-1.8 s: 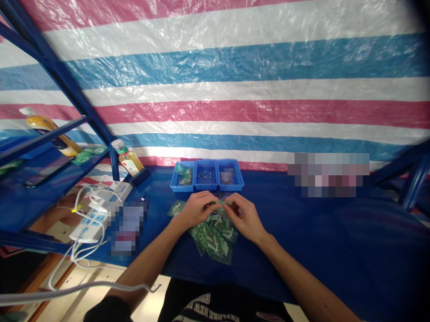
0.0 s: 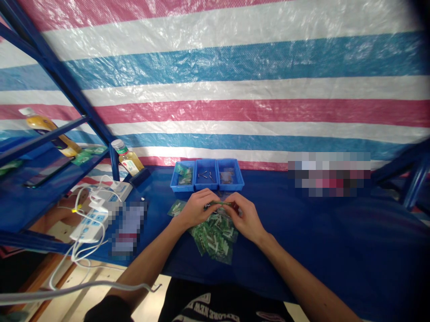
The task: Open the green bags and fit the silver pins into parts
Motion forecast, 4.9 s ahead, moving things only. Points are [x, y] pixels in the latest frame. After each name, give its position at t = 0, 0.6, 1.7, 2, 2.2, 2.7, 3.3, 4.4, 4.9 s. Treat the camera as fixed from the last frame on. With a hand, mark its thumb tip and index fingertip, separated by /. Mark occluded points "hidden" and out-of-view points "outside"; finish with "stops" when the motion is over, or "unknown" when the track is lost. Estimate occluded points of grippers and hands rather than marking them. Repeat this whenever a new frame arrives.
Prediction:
green plastic bag: [220, 203] [220, 203] [221, 203] [221, 201] [220, 195] [211, 185] [181, 170] stops
left hand: [221, 207]/[221, 205] [221, 207]/[221, 205] [221, 207]/[219, 204] [220, 204]/[219, 202] [219, 204]/[219, 190] [212, 192]/[212, 191] [187, 176]/[190, 177] [189, 179]/[190, 178] [190, 179]/[191, 176]
right hand: [225, 205]/[225, 209] [225, 205]/[224, 208] [225, 205]/[224, 208] [223, 206]/[224, 197] [226, 204]/[227, 192] [227, 202]/[228, 192] [226, 203]/[224, 197] [226, 203]/[224, 201] [226, 203]/[224, 202]

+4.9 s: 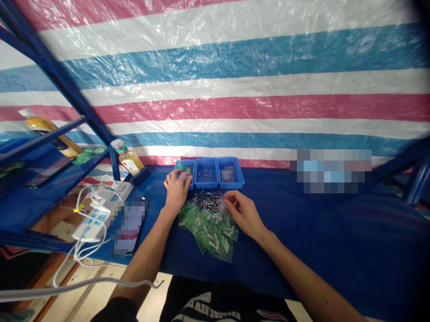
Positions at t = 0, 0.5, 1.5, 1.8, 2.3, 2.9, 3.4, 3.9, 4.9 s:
green plastic bag: [222, 246] [222, 246] [222, 246] [222, 246] [221, 247] [221, 246] [229, 224] [222, 203] [222, 203]
left hand: [190, 178]/[191, 175] [188, 175]/[188, 166] [191, 177]/[192, 176] [195, 182]/[200, 178] [206, 193]/[210, 188] [215, 201]/[220, 196] [215, 202]/[221, 197] [221, 207]/[218, 209] [220, 206]/[215, 209]
right hand: [226, 202]/[224, 200] [226, 201]/[225, 200] [222, 211]/[224, 210] [217, 254]/[219, 231] [226, 270]/[230, 249] [231, 252]/[227, 254] [219, 234]/[225, 235] [223, 206]/[227, 206] [222, 208]/[226, 211]

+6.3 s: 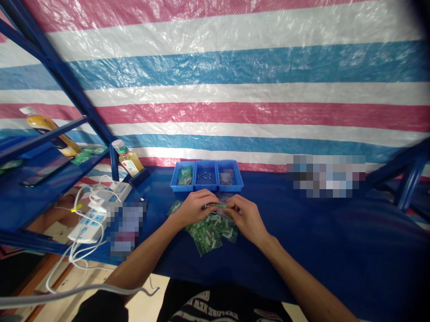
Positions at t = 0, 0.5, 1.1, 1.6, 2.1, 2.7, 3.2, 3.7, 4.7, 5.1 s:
left hand: [218, 208]/[220, 206] [219, 209]/[221, 206] [219, 210]/[221, 207] [217, 207]/[220, 204] [211, 195]/[210, 194] [221, 205]/[216, 207] [219, 209]/[213, 212] [221, 215]/[221, 205] [220, 212]/[221, 206] [220, 211]/[215, 210]
right hand: [226, 208]/[230, 214] [226, 208]/[224, 212] [224, 209]/[222, 208] [226, 208]/[221, 206] [230, 209]/[219, 202] [224, 207]/[224, 211] [223, 209]/[221, 208] [226, 207]/[223, 206] [222, 210]/[222, 215] [224, 209]/[223, 212]

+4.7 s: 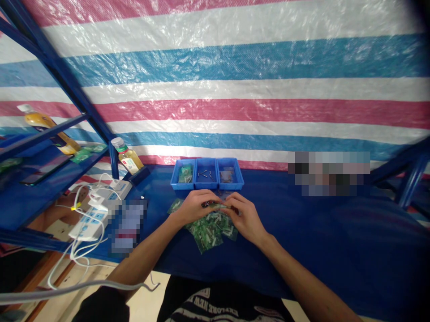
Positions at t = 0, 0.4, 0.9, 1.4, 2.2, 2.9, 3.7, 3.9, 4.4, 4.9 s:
green plastic bag: [219, 207] [219, 205] [220, 204] [221, 201] [186, 173] stops
left hand: [221, 210]/[222, 204] [221, 209]/[215, 208] [219, 207]/[218, 209] [221, 205]/[216, 201] [180, 175]/[181, 175] [213, 209]/[214, 206] [212, 206]/[211, 206] [212, 207]/[212, 206] [212, 205]/[210, 205] [211, 199]/[211, 200]
right hand: [222, 208]/[223, 213] [224, 207]/[224, 210] [225, 208]/[223, 211] [226, 204]/[226, 210] [225, 206]/[222, 209] [223, 209]/[220, 212] [222, 210]/[219, 213] [222, 209]/[219, 213] [222, 210]/[220, 213] [223, 208]/[218, 205]

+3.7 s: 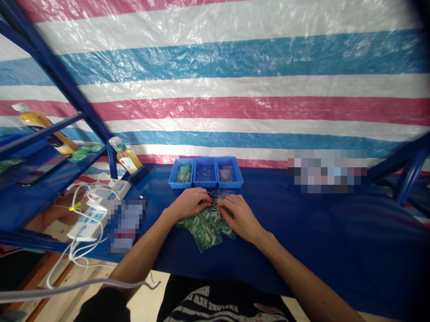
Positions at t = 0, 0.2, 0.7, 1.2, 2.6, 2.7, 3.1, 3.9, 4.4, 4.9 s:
left hand: [211, 205]/[210, 205] [211, 206]/[211, 205] [211, 203]/[209, 204] [210, 198]/[210, 199] [216, 204]/[219, 205] stops
right hand: [221, 209]/[218, 212] [221, 208]/[218, 212] [221, 208]/[219, 212] [223, 206]/[217, 203] [220, 206]/[219, 205] stops

